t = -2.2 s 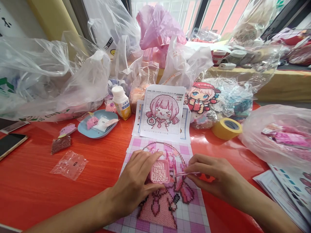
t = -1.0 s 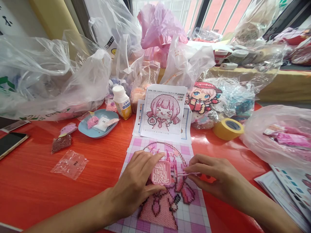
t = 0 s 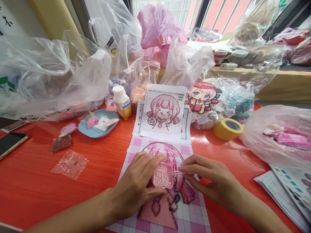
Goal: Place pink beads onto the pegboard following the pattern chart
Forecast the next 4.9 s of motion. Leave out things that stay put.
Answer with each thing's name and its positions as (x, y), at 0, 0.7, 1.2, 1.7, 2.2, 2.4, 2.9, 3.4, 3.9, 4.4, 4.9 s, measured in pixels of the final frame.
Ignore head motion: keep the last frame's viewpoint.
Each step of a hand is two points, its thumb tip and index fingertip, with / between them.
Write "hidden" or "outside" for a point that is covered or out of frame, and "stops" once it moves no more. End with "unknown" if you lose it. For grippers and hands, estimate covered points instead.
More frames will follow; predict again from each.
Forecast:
pink tweezers: (182, 172) (182, 172) (188, 171) (187, 174) (187, 174) (187, 174) (183, 173) (182, 173) (186, 171) (187, 174) (187, 174)
right hand: (187, 174)/(179, 173) (186, 174)/(178, 172) (191, 172)/(186, 171) (189, 174)/(187, 177) (189, 175)/(185, 176) (189, 174)/(186, 176) (187, 175)/(179, 173) (185, 175)/(178, 173) (189, 173)/(184, 173) (188, 175)/(185, 176) (188, 176)/(184, 176)

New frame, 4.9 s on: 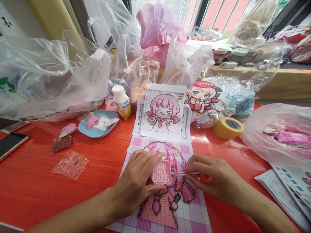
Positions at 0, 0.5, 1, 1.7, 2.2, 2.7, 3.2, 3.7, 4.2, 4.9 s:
right hand: (188, 175)/(184, 176) (189, 174)/(184, 174) (186, 175)/(179, 174) (186, 173)/(180, 173) (189, 172)/(186, 173) (187, 173)/(185, 174) (187, 173)/(184, 174) (188, 172)/(184, 173) (184, 173)/(178, 172) (187, 172)/(181, 172)

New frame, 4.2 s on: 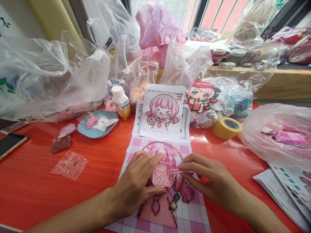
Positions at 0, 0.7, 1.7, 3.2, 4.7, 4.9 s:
right hand: (183, 173)/(177, 172) (186, 172)/(180, 172) (187, 172)/(184, 173) (183, 175)/(178, 174) (187, 171)/(185, 173) (187, 171)/(186, 173)

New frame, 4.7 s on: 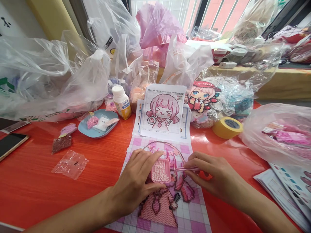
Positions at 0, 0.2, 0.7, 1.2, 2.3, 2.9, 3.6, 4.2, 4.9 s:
pink tweezers: (187, 169) (186, 170) (186, 170) (183, 171) (187, 167) (187, 168) (186, 168) (181, 167) (182, 164)
left hand: (169, 184)/(165, 155) (168, 184)/(164, 155) (168, 183)/(165, 154) (168, 185)/(165, 155) (168, 183)/(163, 154) (169, 183)/(163, 153) (168, 183)/(164, 154) (168, 189)/(165, 158) (171, 190)/(167, 159)
right hand: (188, 171)/(186, 172) (187, 171)/(186, 172) (187, 171)/(184, 171) (186, 173)/(179, 171) (190, 168)/(187, 170) (188, 169)/(185, 170) (188, 170)/(185, 171) (186, 169)/(178, 167) (189, 167)/(182, 166)

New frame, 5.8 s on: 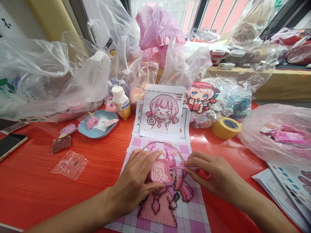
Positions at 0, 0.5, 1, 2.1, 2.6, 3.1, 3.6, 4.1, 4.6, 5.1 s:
small pink square bead tray: (160, 171) (160, 172) (160, 171) (163, 177) (163, 177) (161, 171) (160, 172) (161, 172) (161, 172) (162, 175)
left hand: (169, 183)/(163, 154) (168, 184)/(163, 154) (168, 184)/(163, 154) (170, 192)/(168, 160) (172, 196)/(168, 161) (168, 184)/(165, 154) (168, 183)/(164, 155) (168, 184)/(164, 155) (167, 185)/(163, 155) (168, 190)/(165, 158)
right hand: (187, 169)/(185, 171) (187, 169)/(185, 171) (187, 169)/(185, 171) (185, 170)/(178, 168) (185, 170)/(178, 168) (191, 165)/(184, 165) (188, 170)/(186, 172) (188, 173)/(187, 177) (188, 174)/(187, 177) (187, 171)/(184, 170)

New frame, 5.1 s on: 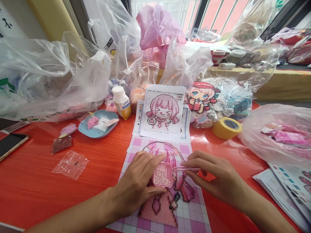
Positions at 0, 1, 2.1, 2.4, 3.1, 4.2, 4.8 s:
left hand: (168, 190)/(166, 158) (172, 194)/(169, 161) (170, 182)/(164, 153) (169, 182)/(164, 153) (170, 184)/(164, 154) (172, 194)/(167, 160) (169, 183)/(164, 154)
right hand: (188, 171)/(184, 170) (186, 171)/(179, 170) (188, 173)/(188, 176) (188, 172)/(188, 176) (189, 170)/(186, 169) (185, 172)/(179, 170) (190, 171)/(186, 171)

